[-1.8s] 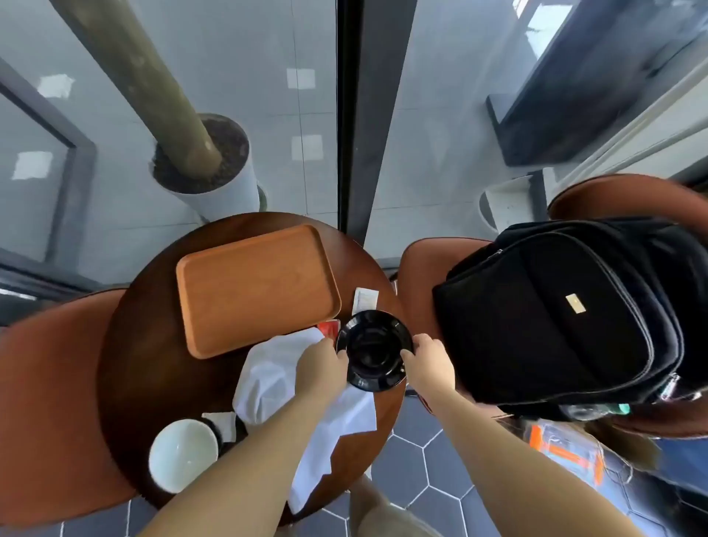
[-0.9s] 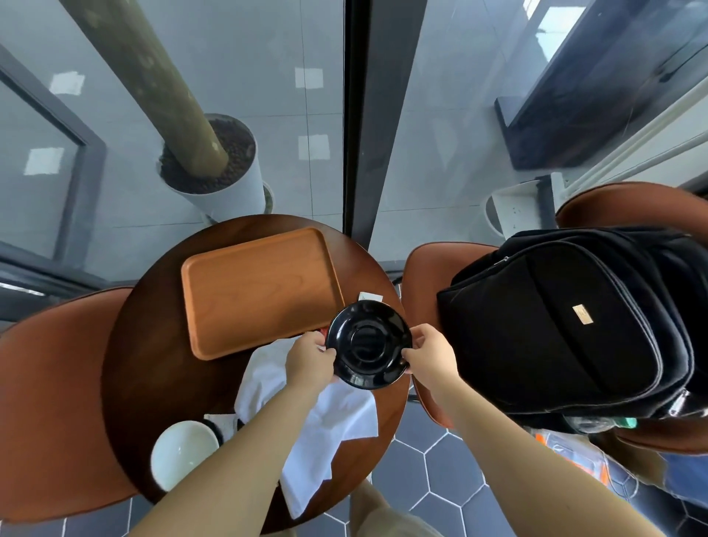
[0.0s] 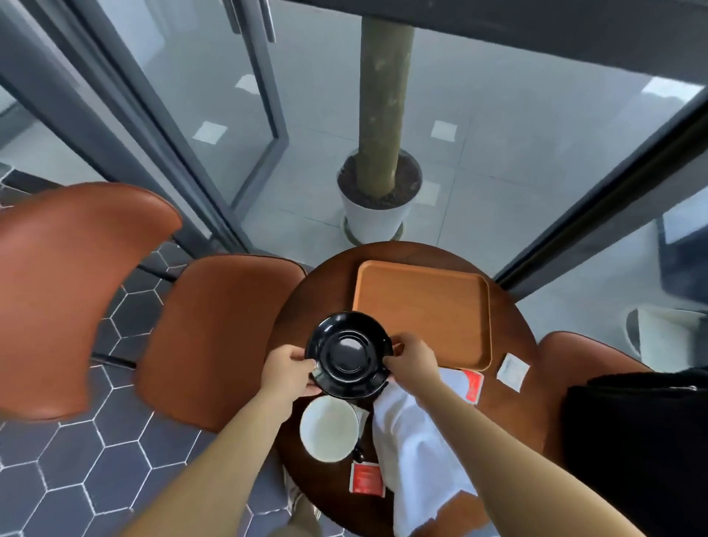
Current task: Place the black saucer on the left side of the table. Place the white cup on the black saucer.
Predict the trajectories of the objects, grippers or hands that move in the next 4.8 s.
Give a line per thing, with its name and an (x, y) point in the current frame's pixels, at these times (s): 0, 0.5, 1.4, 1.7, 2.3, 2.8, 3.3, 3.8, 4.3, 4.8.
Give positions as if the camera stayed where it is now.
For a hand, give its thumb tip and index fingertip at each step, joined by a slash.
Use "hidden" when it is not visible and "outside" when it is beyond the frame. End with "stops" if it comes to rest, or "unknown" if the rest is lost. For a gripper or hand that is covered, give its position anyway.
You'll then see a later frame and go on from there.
black saucer: (350, 354) (314, 341) (312, 332) (308, 327) stops
white cup with black exterior: (331, 428) (331, 428) (331, 428) (331, 428) (331, 428) (331, 428) (331, 428) (331, 428) (331, 426) (333, 399)
left hand: (314, 364)/(311, 356) (282, 353)/(278, 348) (281, 366)/(273, 342) (294, 400)/(287, 375) (305, 398)/(290, 369) stops
right hand: (390, 361)/(385, 348) (350, 336)/(344, 332) (338, 332)/(338, 321) (303, 375)/(308, 306) (295, 363)/(314, 299) (295, 363)/(314, 298) (306, 357)/(324, 308) (364, 420)/(361, 416) (349, 456)/(353, 454) (350, 434)/(347, 437)

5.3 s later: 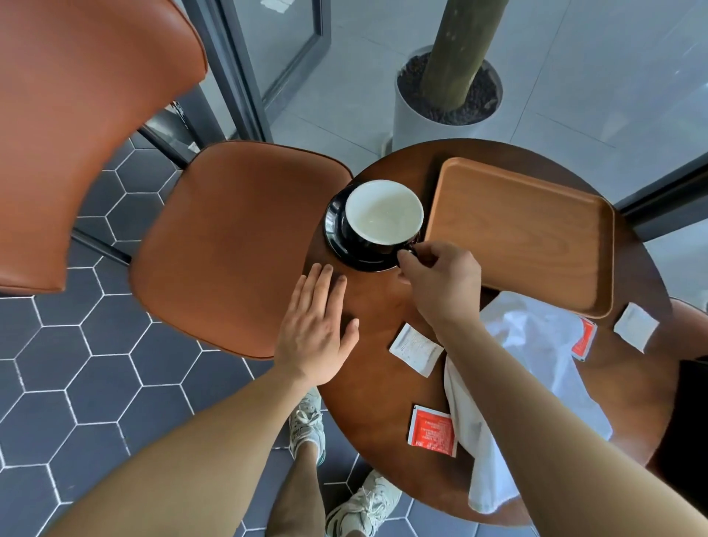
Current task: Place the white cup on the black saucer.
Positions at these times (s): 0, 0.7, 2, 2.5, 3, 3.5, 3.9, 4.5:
left hand: (352, 315)/(337, 278) (352, 315)/(336, 279) (350, 316)/(337, 281) (397, 256)/(376, 263) (404, 246)/(397, 261) (366, 258)/(354, 251) (360, 257)/(349, 243) (358, 251)/(349, 236)
right hand: (406, 251)/(405, 266) (392, 247)/(393, 254) (453, 367)/(476, 329) stops

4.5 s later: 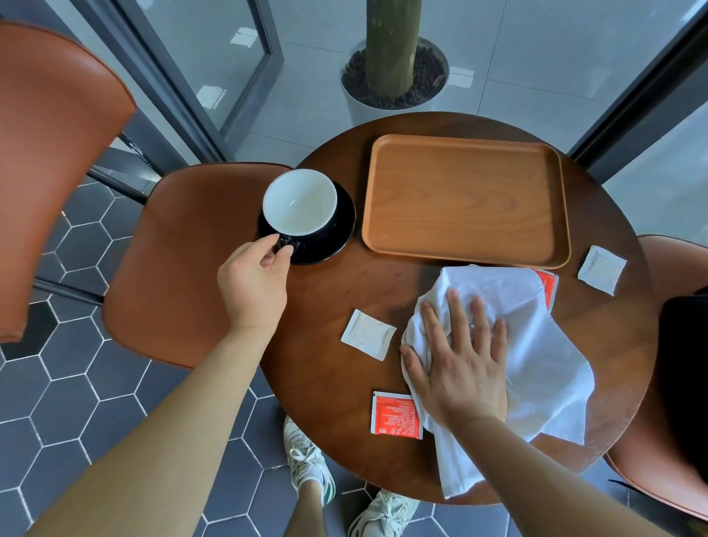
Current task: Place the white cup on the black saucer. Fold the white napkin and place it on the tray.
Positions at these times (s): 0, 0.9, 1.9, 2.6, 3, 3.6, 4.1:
white cloth napkin: (502, 365) (502, 365) (502, 365) (502, 365) (489, 367) (572, 278) (511, 268)
left hand: (287, 245)/(276, 231) (287, 243)/(276, 231) (286, 273)/(264, 250) (374, 337)/(367, 306) (445, 322)/(418, 298) (420, 267)/(429, 265) (387, 321)/(381, 310)
right hand: (410, 346)/(431, 305) (410, 346)/(431, 303) (409, 345)/(430, 304) (439, 325)/(460, 289) (563, 377)/(577, 364) outside (627, 249)/(622, 233)

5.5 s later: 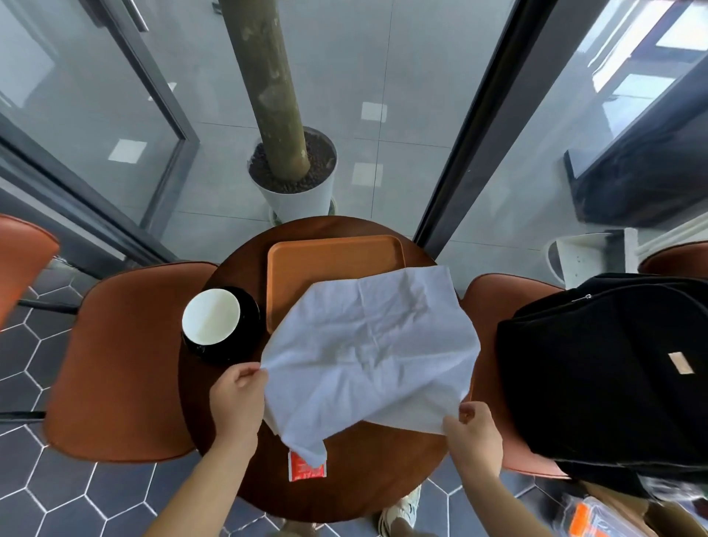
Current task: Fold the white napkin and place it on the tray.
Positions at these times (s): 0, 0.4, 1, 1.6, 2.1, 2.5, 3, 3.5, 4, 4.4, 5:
white cloth napkin: (373, 352) (375, 360) (371, 362) (372, 360) (375, 372) (375, 378) (380, 404) (379, 398) (378, 404) (379, 435) (383, 395)
left hand: (262, 371)/(264, 366) (271, 357)/(277, 370) (269, 353)/(258, 335) (260, 380)/(247, 369) (328, 473)/(319, 514) (300, 483)/(307, 488) (243, 476)/(247, 463) (239, 446)/(243, 435) (214, 455)/(225, 450) (205, 460)/(209, 456) (239, 371)/(237, 363)
right hand: (449, 421)/(457, 410) (447, 436)/(458, 418) (452, 441)/(455, 428) (477, 410)/(486, 388) (470, 412)/(472, 392) (485, 419)/(479, 410) (507, 414)/(503, 406) (500, 412)/(496, 405) (515, 401)/(511, 406) (517, 405)/(514, 417) (509, 363)/(506, 372)

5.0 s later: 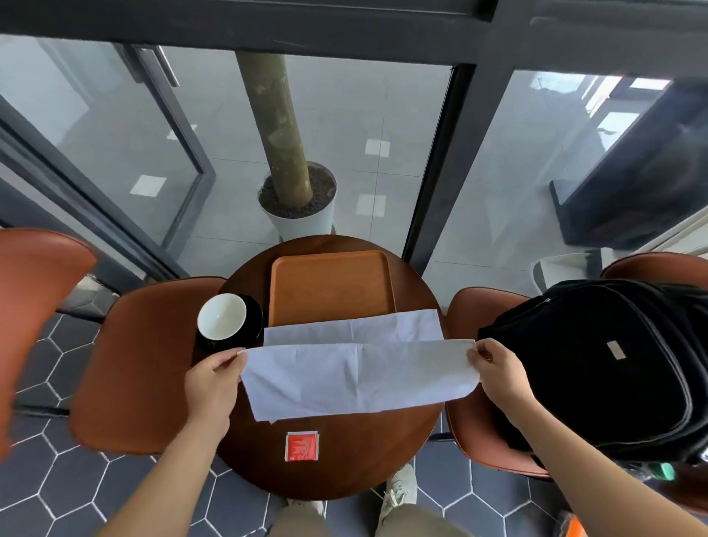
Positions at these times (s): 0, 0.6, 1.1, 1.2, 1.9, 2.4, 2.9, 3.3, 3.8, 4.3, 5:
white cloth napkin: (358, 368) (355, 361) (353, 364) (354, 365) (349, 365) (349, 368) (351, 367) (357, 369) (372, 357) (397, 361) (398, 363)
left hand: (244, 355)/(243, 348) (259, 336)/(259, 330) (266, 407)/(247, 409) (266, 408)/(247, 415) (264, 405)/(262, 403) (257, 414)/(258, 407) (266, 384)/(264, 377) (334, 380)/(332, 370) (404, 383)/(405, 371) (441, 391)/(447, 379) (382, 362)/(369, 336)
right hand: (471, 351)/(467, 358) (437, 320)/(437, 325) (442, 354)/(445, 346) (443, 359)/(451, 351) (354, 401)/(360, 388) (451, 391)/(446, 384) (360, 370)/(357, 364) (297, 325)/(315, 332) (385, 321)/(384, 325) (426, 324)/(424, 327) (419, 357)/(426, 330)

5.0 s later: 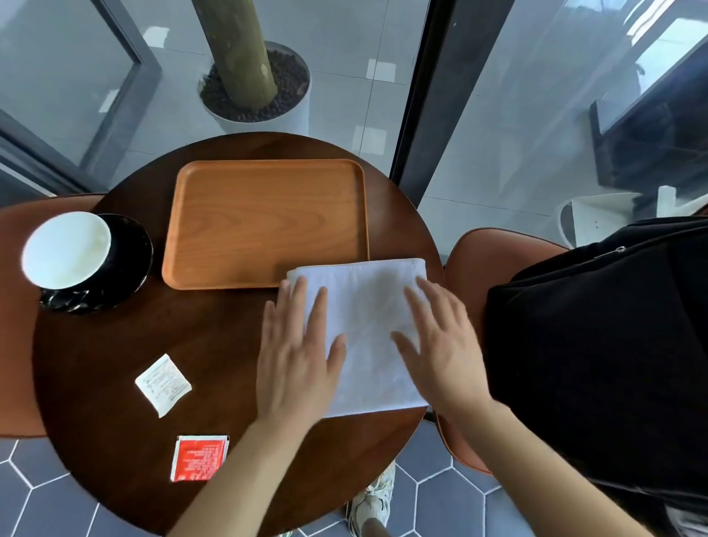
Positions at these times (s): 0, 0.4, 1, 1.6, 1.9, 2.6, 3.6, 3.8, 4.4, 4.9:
white cloth napkin: (361, 338) (356, 339) (360, 339) (357, 336) (349, 344) (337, 368) (331, 356) stops
left hand: (335, 336)/(318, 294) (342, 352)/(310, 302) (286, 408)/(301, 409) (292, 401)/(297, 394) (273, 401)/(280, 392) (260, 389)/(258, 363) (321, 374)/(305, 327) (325, 375)/(304, 327) (314, 380)/(289, 334) (279, 375)/(237, 346)
right hand: (397, 330)/(412, 288) (370, 365)/(389, 314) (431, 417)/(405, 380) (446, 388)/(425, 371) (429, 380)/(423, 364) (409, 346)/(399, 347) (343, 360)/(341, 321) (335, 368)/(346, 321) (347, 370)/(375, 313) (332, 370)/(345, 321)

